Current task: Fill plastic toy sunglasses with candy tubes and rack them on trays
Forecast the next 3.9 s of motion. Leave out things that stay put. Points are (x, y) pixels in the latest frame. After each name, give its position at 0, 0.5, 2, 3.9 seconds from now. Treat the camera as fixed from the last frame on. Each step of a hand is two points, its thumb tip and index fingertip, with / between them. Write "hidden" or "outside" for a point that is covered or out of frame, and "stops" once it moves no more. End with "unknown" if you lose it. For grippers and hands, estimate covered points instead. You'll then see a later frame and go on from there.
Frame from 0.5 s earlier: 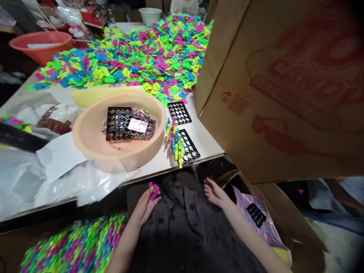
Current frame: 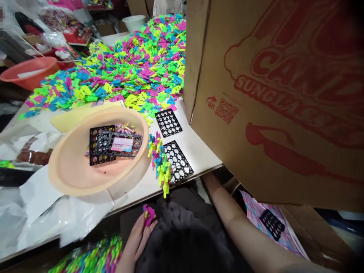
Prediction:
pink plastic toy sunglasses: (149, 215) (153, 206) (113, 242) (134, 241)
candy tube with red cap: hidden hidden (132, 245) (151, 237)
left hand: (145, 216)/(149, 211) (153, 203)/(157, 203) (112, 237)/(116, 221) unknown

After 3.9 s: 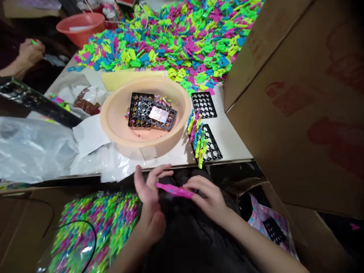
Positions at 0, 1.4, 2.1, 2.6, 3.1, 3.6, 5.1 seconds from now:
pink plastic toy sunglasses: (176, 191) (213, 158) (211, 156) (209, 158) (210, 156) (203, 156) (203, 153)
black tray holding colorful toys: (206, 144) (206, 144) (206, 144) (206, 144) (204, 144) (201, 142) (199, 145)
right hand: (189, 193)/(185, 190) (207, 162)/(205, 160) (206, 160)/(203, 161) (205, 161)/(202, 157) (207, 161)/(202, 158) (201, 160)/(197, 156) (201, 138)/(196, 137)

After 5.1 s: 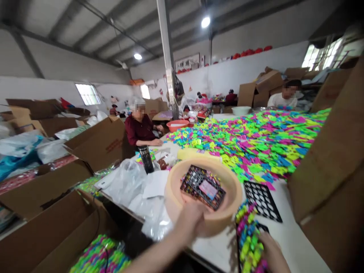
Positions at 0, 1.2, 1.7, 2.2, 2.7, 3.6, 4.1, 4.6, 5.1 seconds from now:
blue plastic toy sunglasses: hidden hidden hidden hidden (251, 169) outside outside outside outside
black perforated tray with pink label: (206, 189) (205, 195) (206, 198) stops
black perforated tray: (193, 181) (188, 202) (188, 200) stops
left hand: (203, 205)/(207, 203) (193, 192)/(191, 199) (194, 186)/(192, 193) (193, 181)/(196, 187) (190, 176)/(193, 172) outside/(205, 257) outside/(213, 271) outside outside
right hand: (257, 246)/(249, 241) (210, 178)/(202, 176) (227, 153)/(225, 153) (241, 168)/(242, 171) (253, 171)/(254, 164) outside outside outside outside

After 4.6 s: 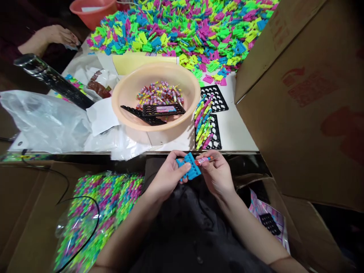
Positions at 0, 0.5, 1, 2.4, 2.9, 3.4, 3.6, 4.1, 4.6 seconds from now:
blue plastic toy sunglasses: (189, 167) (191, 170) (185, 167) (189, 180) (197, 172) (235, 116) (238, 91) (217, 102) (217, 104)
candy tube with red cap and blue tip: (204, 161) (208, 167) (201, 161) (206, 176) (215, 165) (237, 124) (229, 103) hidden hidden
left hand: (194, 162)/(186, 158) (192, 166)/(187, 160) (187, 166)/(180, 158) (194, 177)/(185, 168) (202, 166)/(192, 162) (196, 117)/(203, 124) (187, 97)/(184, 96) (175, 99)/(180, 97) (177, 99)/(180, 99)
right hand: (202, 163)/(205, 157) (210, 169)/(214, 163) (200, 155)/(202, 159) (201, 167)/(194, 170) (210, 159)/(198, 153) (234, 126)/(231, 124) (226, 106)/(224, 106) (212, 110)/(210, 108) (213, 113)/(208, 111)

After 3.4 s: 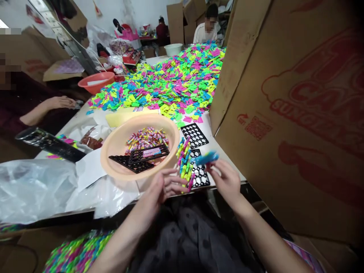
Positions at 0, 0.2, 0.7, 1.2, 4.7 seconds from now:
blue plastic toy sunglasses: (206, 159) (207, 133) (196, 140) (197, 141) hidden
candy tube with red cap and blue tip: (209, 166) (203, 143) hidden hidden hidden
left hand: (165, 173)/(177, 173) (161, 151)/(161, 147) (159, 142)/(164, 139) (161, 142)/(165, 140) unknown
right hand: (207, 167)/(204, 166) (201, 146)/(200, 145) (193, 147)/(191, 146) (195, 149)/(191, 148) unknown

